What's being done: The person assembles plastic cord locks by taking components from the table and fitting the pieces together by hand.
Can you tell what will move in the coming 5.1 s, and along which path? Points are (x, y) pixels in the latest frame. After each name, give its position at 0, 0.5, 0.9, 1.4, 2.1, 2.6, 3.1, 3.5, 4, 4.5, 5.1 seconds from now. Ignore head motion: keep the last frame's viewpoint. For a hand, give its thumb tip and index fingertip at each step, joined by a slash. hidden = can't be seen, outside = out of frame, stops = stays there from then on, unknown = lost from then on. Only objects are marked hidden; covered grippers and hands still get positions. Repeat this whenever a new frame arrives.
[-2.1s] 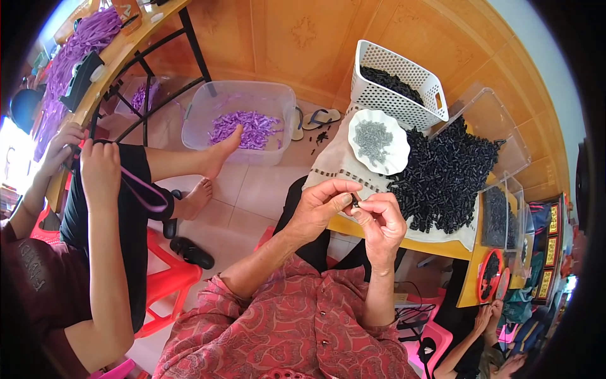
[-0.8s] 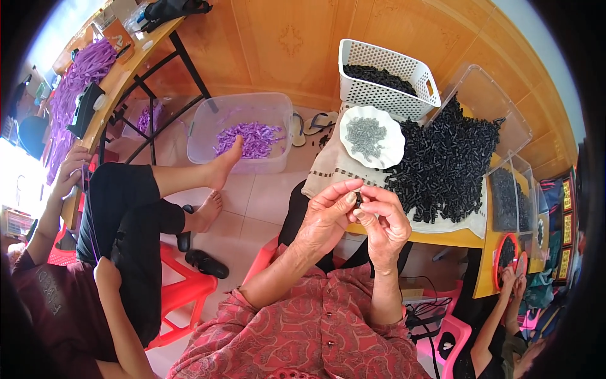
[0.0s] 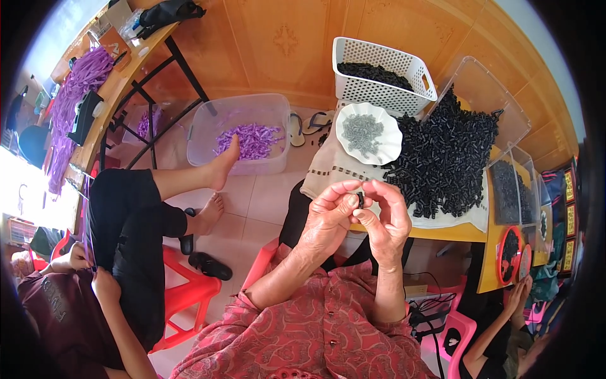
left hand: (351, 199)/(357, 183) (360, 216)/(365, 180) (360, 223)/(364, 188) (361, 217)/(364, 184) (345, 169)/(348, 164) (373, 73)/(373, 72) (380, 137)/(380, 136) (357, 189)/(359, 186) (352, 204)/(353, 200) stops
right hand: (359, 210)/(374, 188) (358, 210)/(371, 193) (359, 216)/(372, 197) (360, 211)/(371, 195) (363, 209)/(368, 192) (364, 212)/(365, 205) (366, 209)/(367, 204) (406, 221)/(408, 219) (415, 221)/(420, 218) (410, 214)/(414, 211) (407, 208)/(414, 201)

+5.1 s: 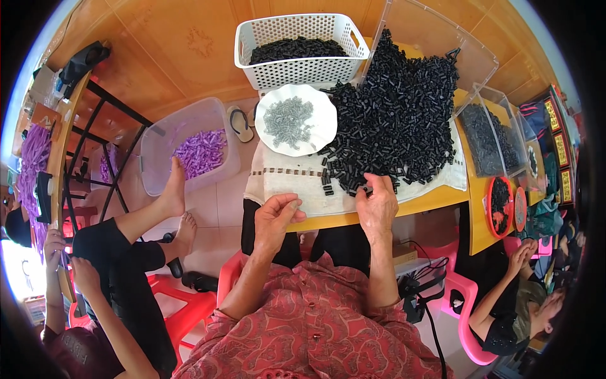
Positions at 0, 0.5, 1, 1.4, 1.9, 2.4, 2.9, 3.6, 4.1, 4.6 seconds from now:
black cord lock barrel: (329, 190) (329, 190) (329, 190) (329, 190) (329, 190) (335, 190) (325, 180) (299, 184) (291, 183) (292, 184)
black cord lock plunger: hidden hidden hidden hidden hidden (362, 183) (347, 186) (317, 182) (312, 186) (306, 190)
left hand: (294, 203)/(296, 197) (294, 203)/(296, 197) (294, 202)/(296, 196) (295, 203)/(297, 196) (309, 204)/(311, 199) (336, 193)/(335, 185) (319, 184)/(325, 175) (294, 187)/(300, 175) (287, 188)/(291, 177) (288, 189)/(290, 178)
right hand: (363, 188)/(369, 178) (356, 182)/(357, 172) (368, 183)/(370, 174) (352, 182)/(357, 175) (366, 178)/(367, 174) (366, 188)/(365, 182) (351, 191)/(349, 183) (322, 189)/(323, 179) (317, 194)/(315, 190) (319, 173)/(317, 168)

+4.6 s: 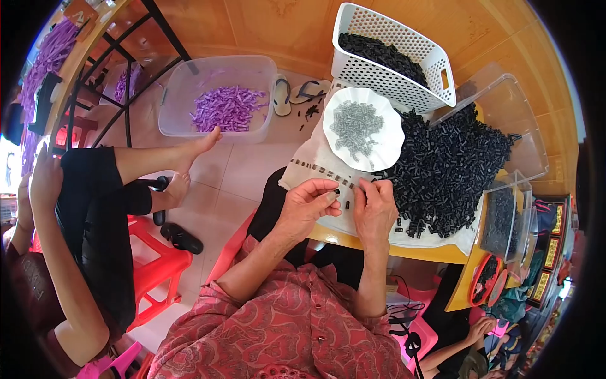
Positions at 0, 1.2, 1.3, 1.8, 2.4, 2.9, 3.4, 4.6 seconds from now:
black cord lock barrel: (337, 192) (339, 208) (337, 208) (325, 200) (327, 201) (331, 208) (332, 211) (327, 216)
black cord lock plunger: (347, 204) (347, 204) (347, 204) (347, 204) (351, 201) (348, 212) (341, 215) (332, 220)
left hand: (330, 195)/(336, 184) (331, 213)/(337, 200) (331, 214)/(337, 201) (313, 203)/(323, 191) (315, 205)/(322, 193) (321, 211)/(327, 200) (320, 215)/(326, 201) (316, 220)/(320, 210)
right hand: (362, 190)/(363, 184) (343, 218)/(346, 210) (341, 220)/(344, 211) (359, 213)/(361, 209) (353, 208)/(358, 204) (349, 221)/(353, 213) (343, 224)/(346, 215) (333, 228)/(338, 222)

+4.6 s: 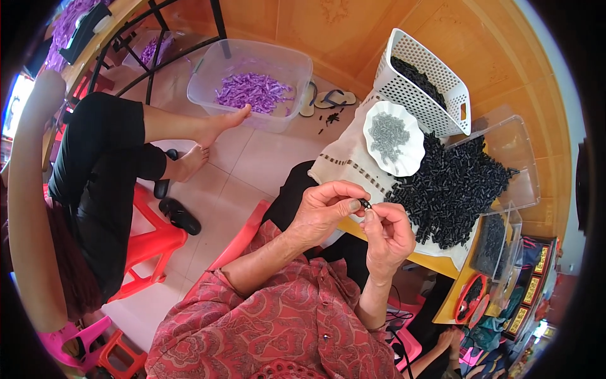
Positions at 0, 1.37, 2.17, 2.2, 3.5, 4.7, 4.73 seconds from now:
right hand: (368, 214)/(374, 209) (365, 218)/(377, 208) (357, 222)/(370, 218) (357, 222)/(371, 216) (349, 222)/(362, 200) (354, 223)/(363, 200) (354, 223)/(363, 200)

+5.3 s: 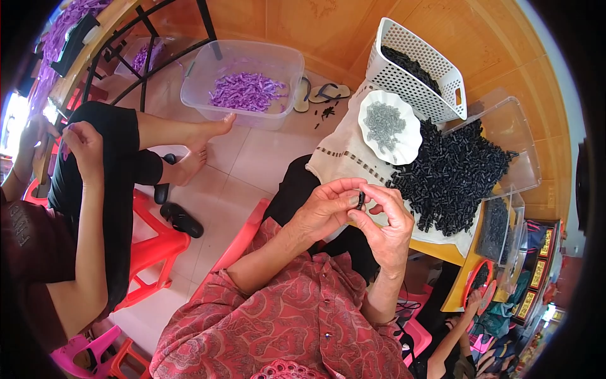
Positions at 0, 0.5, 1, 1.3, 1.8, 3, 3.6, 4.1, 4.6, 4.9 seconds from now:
left hand: (352, 199)/(364, 182) (358, 227)/(370, 186) (362, 232)/(371, 193) (364, 233)/(372, 195) (366, 229)/(375, 189) (425, 81)/(424, 82) (375, 131)/(375, 126) (374, 165)/(379, 153) (374, 160)/(380, 155) (376, 154)/(376, 151)
right hand: (354, 213)/(367, 188) (359, 212)/(374, 193) (359, 217)/(375, 197) (361, 217)/(377, 200) (363, 214)/(381, 196) (365, 220)/(374, 208) (366, 219)/(372, 211) (367, 220)/(372, 217) stops

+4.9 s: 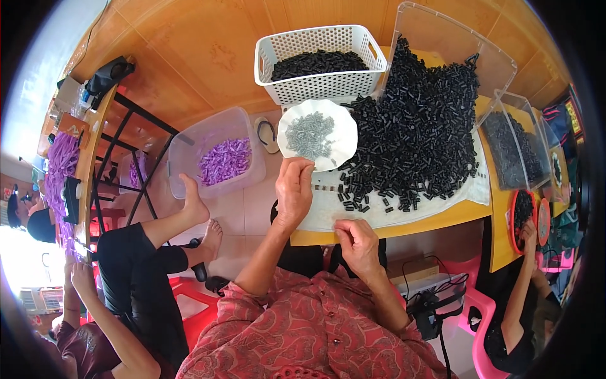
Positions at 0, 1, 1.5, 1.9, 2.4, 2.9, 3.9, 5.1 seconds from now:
small metal spring: hidden (330, 212) (321, 206) (308, 202) (316, 209) (320, 232) (353, 244) (345, 226)
black cord lock barrel: hidden hidden hidden hidden hidden hidden (364, 207) (340, 225)
left hand: (312, 169)/(312, 166) (325, 208)/(332, 209) (316, 202)/(321, 202) (299, 200)/(306, 199) (311, 209)/(318, 206) (325, 200)/(325, 195) (361, 214)/(360, 209) (330, 226)/(339, 218)
right hand: (341, 230)/(342, 227) (333, 214)/(333, 217) (337, 213)/(338, 211) (333, 211)/(334, 207) (321, 212)/(320, 215) (324, 237)/(328, 235) (356, 248)/(360, 246) (349, 231)/(350, 227)

